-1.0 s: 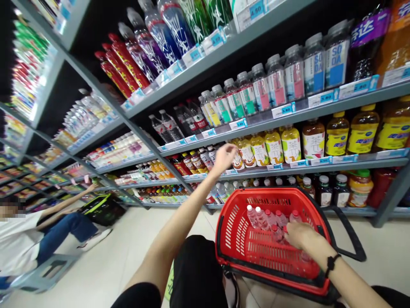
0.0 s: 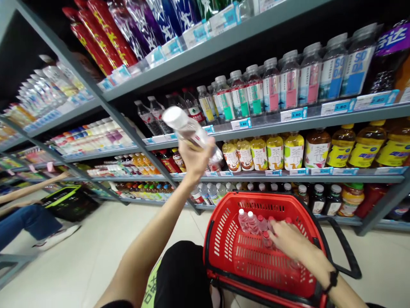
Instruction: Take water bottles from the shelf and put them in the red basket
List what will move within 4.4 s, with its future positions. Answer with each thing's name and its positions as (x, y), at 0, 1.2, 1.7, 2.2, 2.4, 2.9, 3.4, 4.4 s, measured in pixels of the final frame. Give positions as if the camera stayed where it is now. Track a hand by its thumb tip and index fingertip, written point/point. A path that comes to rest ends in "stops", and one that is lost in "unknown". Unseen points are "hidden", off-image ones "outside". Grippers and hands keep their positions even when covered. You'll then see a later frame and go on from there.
clear water bottle with yellow label: (192, 137) (243, 220) (249, 214) (252, 228) (250, 232) (247, 234) (247, 233) (243, 215)
left hand: (227, 156)/(221, 151) (244, 212)/(246, 197) (254, 219)/(247, 196) (253, 240)/(249, 207) (252, 249)/(245, 212) (250, 252)/(241, 215) (251, 248)/(241, 215) (240, 196)/(242, 205)
right hand: (271, 229)/(270, 230) (254, 223)/(239, 229) (258, 220)/(248, 225) (252, 225)/(239, 242) (247, 227)/(235, 250) (243, 232)/(234, 243) (245, 228)/(235, 246) (249, 226)/(246, 225)

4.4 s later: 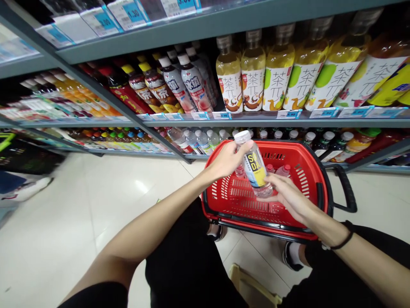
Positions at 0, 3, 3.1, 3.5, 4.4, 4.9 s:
clear water bottle with yellow label: (254, 166) (277, 195) stops
clear water bottle with yellow label: hidden hidden hidden hidden (245, 162) (261, 182)

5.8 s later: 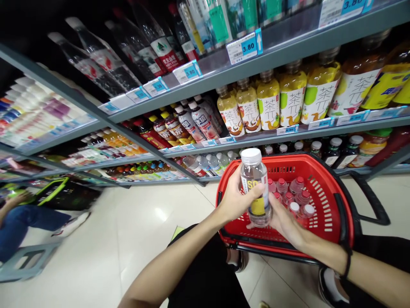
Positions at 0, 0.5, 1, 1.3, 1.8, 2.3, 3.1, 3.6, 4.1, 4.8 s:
clear water bottle with yellow label: (256, 188) (255, 194) (258, 191) (258, 193) (259, 196) (258, 194) (258, 196) (258, 197) (257, 199) (257, 201)
left hand: (266, 186)/(259, 168) (266, 189)/(255, 167) (266, 190)/(260, 169) (268, 194)/(261, 175) (267, 202)/(260, 180) (267, 194)/(260, 176) (263, 183)/(257, 172) (263, 185)/(257, 172) (266, 186)/(256, 178) (266, 187)/(255, 180)
right hand: (268, 192)/(248, 193) (250, 214)/(252, 203) (253, 217)/(254, 194) (253, 221)/(254, 205) (254, 224)/(253, 201) (252, 225)/(253, 209) (252, 224)/(256, 214) (252, 225)/(255, 216) (250, 231)/(253, 217) (250, 233)/(256, 221)

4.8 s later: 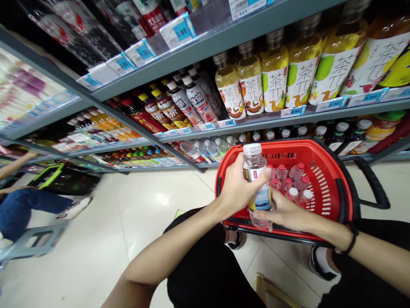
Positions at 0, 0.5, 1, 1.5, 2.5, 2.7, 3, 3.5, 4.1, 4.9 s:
clear water bottle with yellow label: (258, 185) (257, 182) (258, 181) (257, 182) (260, 184) (260, 184) (259, 182) (261, 181) (255, 169) (275, 182)
left hand: (270, 170)/(257, 163) (269, 173)/(258, 161) (268, 176)/(260, 161) (266, 167)/(258, 156) (263, 169)/(261, 155) (264, 168)/(261, 154) (267, 175)/(262, 154) (268, 190)/(265, 161) (236, 139)/(248, 146) (276, 176)/(268, 166)
right hand: (251, 216)/(256, 205) (252, 211)/(256, 202) (253, 209)/(254, 193) (250, 208)/(257, 196) (252, 207)/(253, 201) (253, 201)/(256, 201) (251, 203)/(251, 194) (254, 205)/(255, 192) (264, 178)/(260, 184) unknown

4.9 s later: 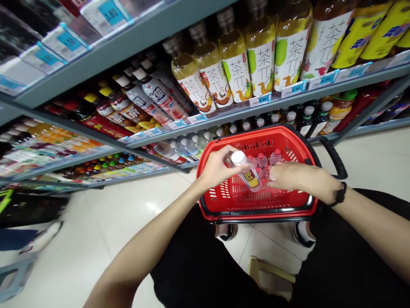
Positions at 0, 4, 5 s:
clear water bottle with green label: hidden (243, 166) (253, 175)
left hand: (246, 166)/(239, 158) (244, 165)/(235, 132) (243, 171)/(244, 138)

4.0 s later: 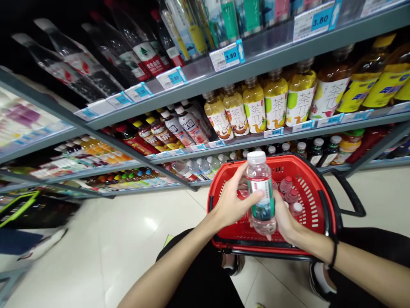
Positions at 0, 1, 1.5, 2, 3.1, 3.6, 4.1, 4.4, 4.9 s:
clear water bottle with green label: (261, 194) (271, 204) (273, 206) (268, 201) (270, 204) stops
left hand: (264, 194)/(255, 164) (264, 200)/(266, 171) (267, 215)/(268, 182) (262, 206)/(261, 176) (267, 209)/(263, 175) stops
right hand: (266, 183)/(244, 199) (266, 190)/(244, 209) (267, 192)/(244, 210) (264, 188)/(256, 200) (269, 194)/(246, 200) (265, 195)/(244, 205) stops

